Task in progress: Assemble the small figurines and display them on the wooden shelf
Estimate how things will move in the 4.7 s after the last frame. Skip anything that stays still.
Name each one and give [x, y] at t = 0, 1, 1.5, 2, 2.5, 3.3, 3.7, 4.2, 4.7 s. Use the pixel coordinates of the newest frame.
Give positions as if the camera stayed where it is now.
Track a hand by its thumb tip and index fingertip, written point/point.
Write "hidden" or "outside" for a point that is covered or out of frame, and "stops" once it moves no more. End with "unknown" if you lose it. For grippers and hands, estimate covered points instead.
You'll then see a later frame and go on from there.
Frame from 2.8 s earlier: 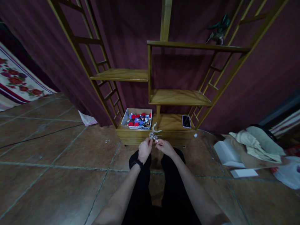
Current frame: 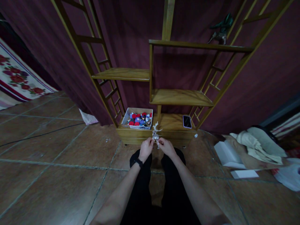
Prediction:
silver deer figurine: [156, 136] [156, 137] [156, 137] [156, 137] [156, 137] [157, 137] [157, 137] [128, 129] [144, 131]
left hand: [154, 141]/[154, 143] [154, 141]/[155, 143] [154, 141]/[154, 143] [154, 141]/[155, 144] [154, 141]/[155, 143] [154, 141]/[155, 144] [155, 141]/[155, 144] [129, 132]/[131, 135] [145, 136]/[145, 138]

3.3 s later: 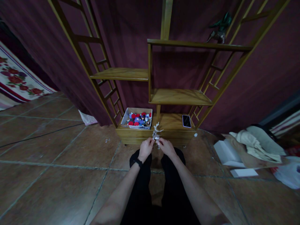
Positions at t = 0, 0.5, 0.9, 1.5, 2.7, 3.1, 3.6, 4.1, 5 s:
silver deer figurine: [156, 137] [156, 137] [127, 129] [143, 131] [158, 134] [160, 133] [161, 133] [162, 135] [158, 140]
left hand: [154, 141]/[154, 144] [154, 141]/[154, 144] [128, 132]/[130, 135] [144, 136]/[145, 138] [155, 145]/[155, 141] [153, 146]/[158, 139] [154, 147]/[159, 139] [153, 141]/[154, 137] [156, 144]/[157, 143]
right hand: [158, 143]/[157, 143] [158, 143]/[157, 143] [158, 142]/[156, 142] [156, 138]/[154, 138] [162, 139]/[160, 139] [164, 138]/[162, 137] [166, 138]/[163, 138] [164, 140]/[161, 138] [159, 143]/[156, 142]

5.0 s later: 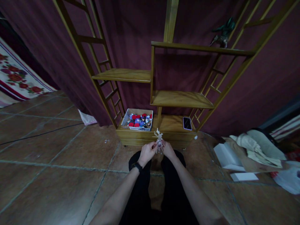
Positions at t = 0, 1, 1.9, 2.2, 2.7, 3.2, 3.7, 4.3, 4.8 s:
silver deer figurine: [159, 142] [158, 137] [155, 136] [156, 135] [155, 137] stops
left hand: [157, 146]/[158, 146] [152, 140]/[155, 139] [151, 139]/[151, 137] [153, 141]/[151, 138] [153, 142]/[153, 141] [153, 142]/[153, 144] [153, 143]/[154, 144] [155, 143]/[156, 144] [156, 142]/[156, 143]

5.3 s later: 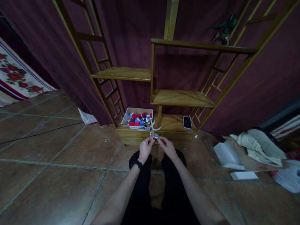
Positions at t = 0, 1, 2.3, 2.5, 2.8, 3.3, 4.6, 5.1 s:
silver deer figurine: [154, 134] [158, 134] [160, 136] [159, 135] [158, 135] [161, 134] [160, 134] [158, 134]
left hand: [154, 141]/[154, 143] [158, 138]/[157, 140] [159, 141]/[158, 142] [158, 141]/[157, 141] [157, 141]/[156, 140] [159, 144]/[160, 139] [156, 142]/[157, 139] [156, 140]/[155, 140]
right hand: [160, 142]/[158, 139] [192, 125]/[193, 125] [165, 143]/[163, 144] [164, 142]/[162, 143] [163, 141]/[161, 142] [165, 140]/[163, 140] [163, 143]/[161, 141] [160, 144]/[159, 143]

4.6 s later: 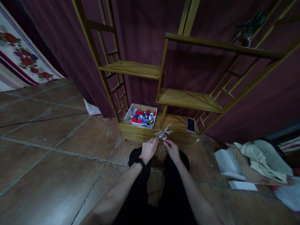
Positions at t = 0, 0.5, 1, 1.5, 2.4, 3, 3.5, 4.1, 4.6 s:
silver deer figurine: [162, 134] [160, 134] [162, 135] [161, 135] [166, 137] [168, 142] [168, 146] [168, 145] [169, 143]
left hand: [158, 142]/[158, 139] [158, 140]/[157, 140] [159, 140]/[158, 141] [159, 141]/[158, 140] [159, 142]/[160, 140] [163, 147]/[162, 148] [164, 149]/[163, 147] [164, 149]/[163, 145] [163, 149]/[162, 149]

